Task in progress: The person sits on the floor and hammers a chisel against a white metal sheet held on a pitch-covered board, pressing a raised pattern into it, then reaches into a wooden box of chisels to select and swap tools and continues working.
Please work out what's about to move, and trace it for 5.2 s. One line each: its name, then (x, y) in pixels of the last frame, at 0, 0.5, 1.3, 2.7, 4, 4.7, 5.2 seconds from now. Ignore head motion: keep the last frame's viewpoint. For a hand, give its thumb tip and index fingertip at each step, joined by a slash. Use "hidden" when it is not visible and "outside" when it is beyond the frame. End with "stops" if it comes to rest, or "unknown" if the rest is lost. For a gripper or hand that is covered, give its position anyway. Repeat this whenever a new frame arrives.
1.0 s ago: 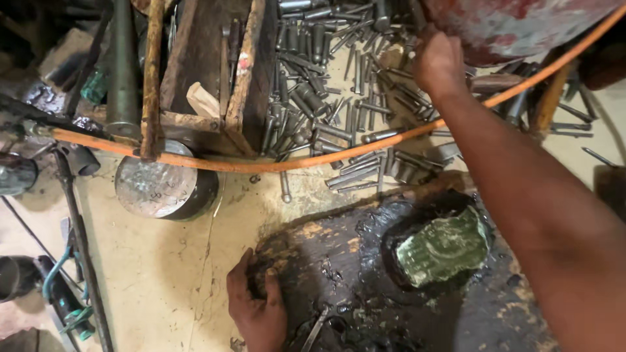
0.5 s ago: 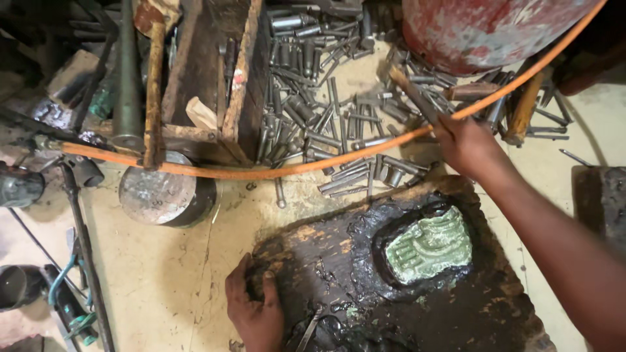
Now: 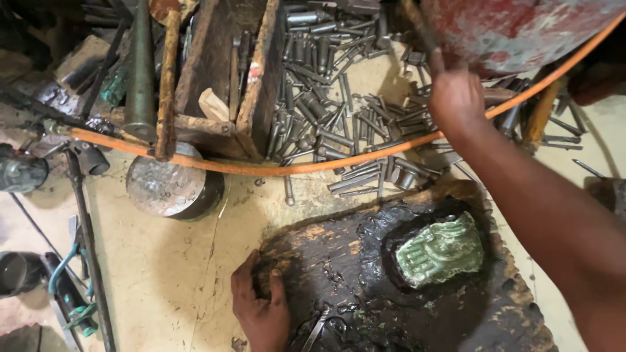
small wooden-handled hammer: (424, 35) (444, 89) (422, 61) (389, 51) (430, 121) (319, 119) (388, 98)
pile of steel punches and chisels: (357, 117) (360, 114) (355, 115) (351, 116) (369, 124) stops
right hand: (442, 76)/(438, 44) (468, 122)/(460, 105) (445, 109)/(448, 85) (416, 83)/(404, 59) (463, 160)/(447, 132) (340, 142)/(336, 125) (417, 127)/(415, 116)

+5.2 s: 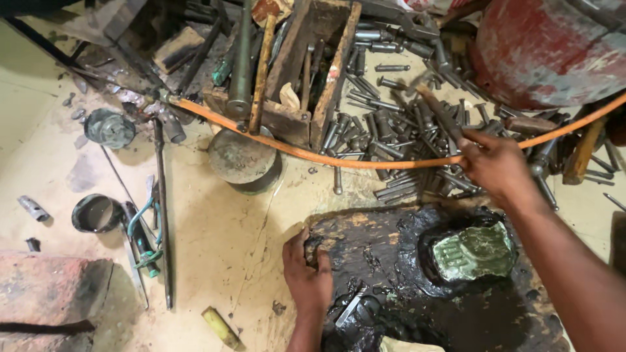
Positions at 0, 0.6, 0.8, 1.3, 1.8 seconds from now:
small wooden-handled hammer: (441, 115) (386, 181) (417, 181) (463, 205) (426, 318)
pile of steel punches and chisels: (416, 135) (432, 137) (430, 138) (427, 142) (427, 142)
short thick steel punch: hidden hidden (325, 186) (288, 208) (288, 208)
ball-tipped steel punch: (337, 179) (351, 190) (363, 202) stops
right hand: (463, 144)/(460, 135) (415, 204)/(412, 191) (456, 212)/(452, 200) (532, 260)/(511, 246) (517, 266)/(475, 257)

